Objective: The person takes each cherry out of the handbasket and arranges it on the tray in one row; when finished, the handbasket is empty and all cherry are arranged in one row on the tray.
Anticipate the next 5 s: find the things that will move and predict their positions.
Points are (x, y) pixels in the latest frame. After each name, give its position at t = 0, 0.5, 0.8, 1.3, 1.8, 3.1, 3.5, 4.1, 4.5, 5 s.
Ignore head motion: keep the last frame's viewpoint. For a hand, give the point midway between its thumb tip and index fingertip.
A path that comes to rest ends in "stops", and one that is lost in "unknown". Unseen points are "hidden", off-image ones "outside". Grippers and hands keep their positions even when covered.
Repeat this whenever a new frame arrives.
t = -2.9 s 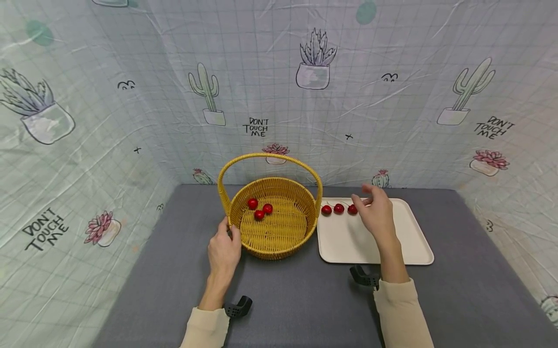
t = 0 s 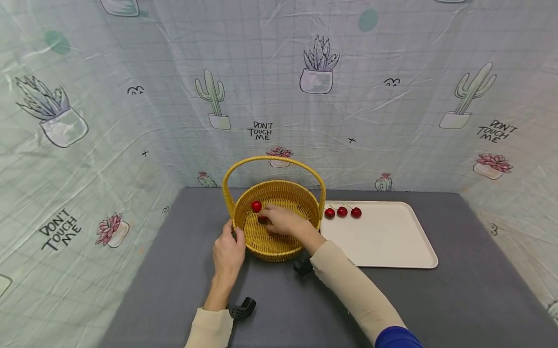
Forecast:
red cherry: (262, 219) (261, 226) (261, 227) (263, 225) (265, 222) (274, 221) (278, 222) (291, 223) (302, 222) (320, 217)
right hand: (260, 223) (256, 232) (259, 234) (259, 228) (260, 225) (269, 222) (273, 223) (286, 225) (297, 224) (315, 220)

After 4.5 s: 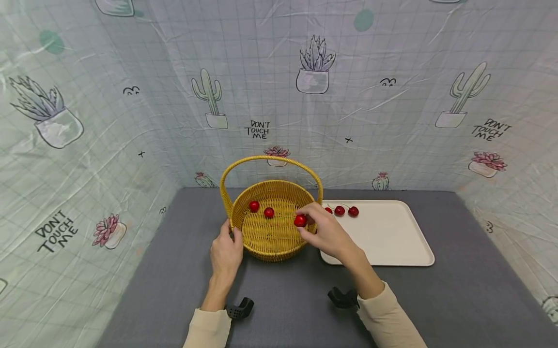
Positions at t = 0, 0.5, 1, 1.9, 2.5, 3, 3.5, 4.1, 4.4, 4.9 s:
red cherry: (300, 221) (318, 217) (344, 210) (367, 205) (367, 210) stops
right hand: (295, 223) (313, 219) (341, 212) (365, 206) (365, 209) (366, 210) (368, 206) (365, 197) (356, 196) (330, 200)

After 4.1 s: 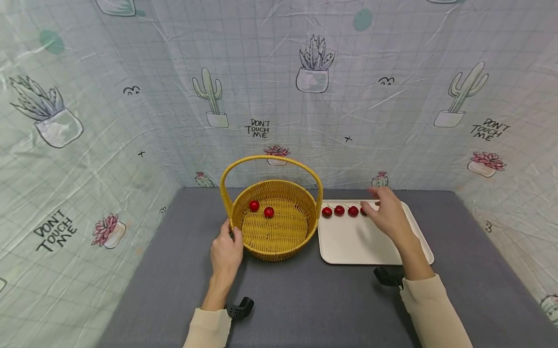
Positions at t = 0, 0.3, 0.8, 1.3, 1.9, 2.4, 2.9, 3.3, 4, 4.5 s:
right hand: (365, 196) (356, 195) (331, 199) (295, 202) (276, 203) (271, 208) (266, 215) (271, 214) (268, 214) (265, 216)

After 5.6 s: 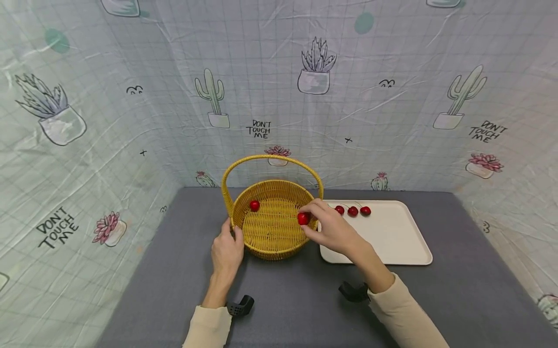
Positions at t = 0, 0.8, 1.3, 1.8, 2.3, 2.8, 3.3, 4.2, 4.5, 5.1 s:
red cherry: (303, 218) (350, 215) (370, 206) (380, 209) stops
right hand: (299, 222) (346, 216) (367, 208) (378, 209) (377, 210) (376, 210) (380, 208) (375, 199) (370, 198) (346, 199)

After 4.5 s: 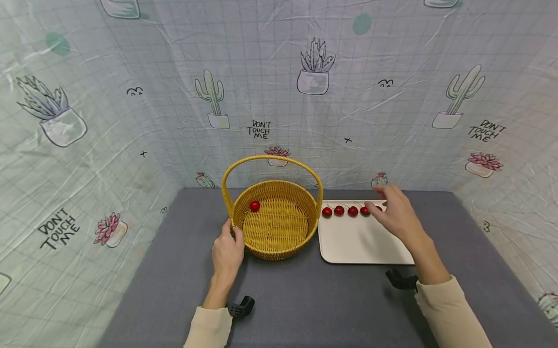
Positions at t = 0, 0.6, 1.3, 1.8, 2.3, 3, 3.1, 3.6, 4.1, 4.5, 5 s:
right hand: (370, 197) (346, 199) (304, 202) (281, 198) (269, 196) (264, 207) (264, 207) (264, 202) (259, 196) (253, 201) (254, 208)

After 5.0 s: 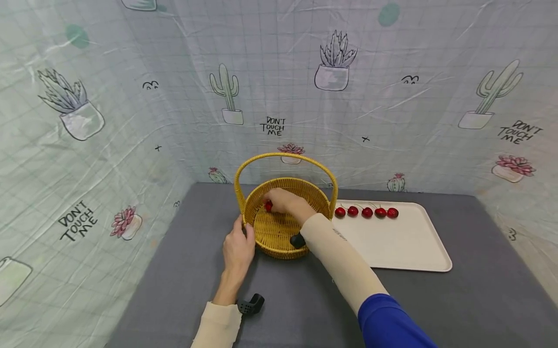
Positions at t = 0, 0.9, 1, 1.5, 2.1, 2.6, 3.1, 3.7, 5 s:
red cherry: (269, 206) (272, 199) (273, 200) (276, 207) (307, 218) (344, 216) (387, 203) (409, 209) (408, 215)
right hand: (265, 207) (269, 205) (269, 205) (273, 212) (302, 221) (342, 221) (383, 203) (408, 210) (408, 216)

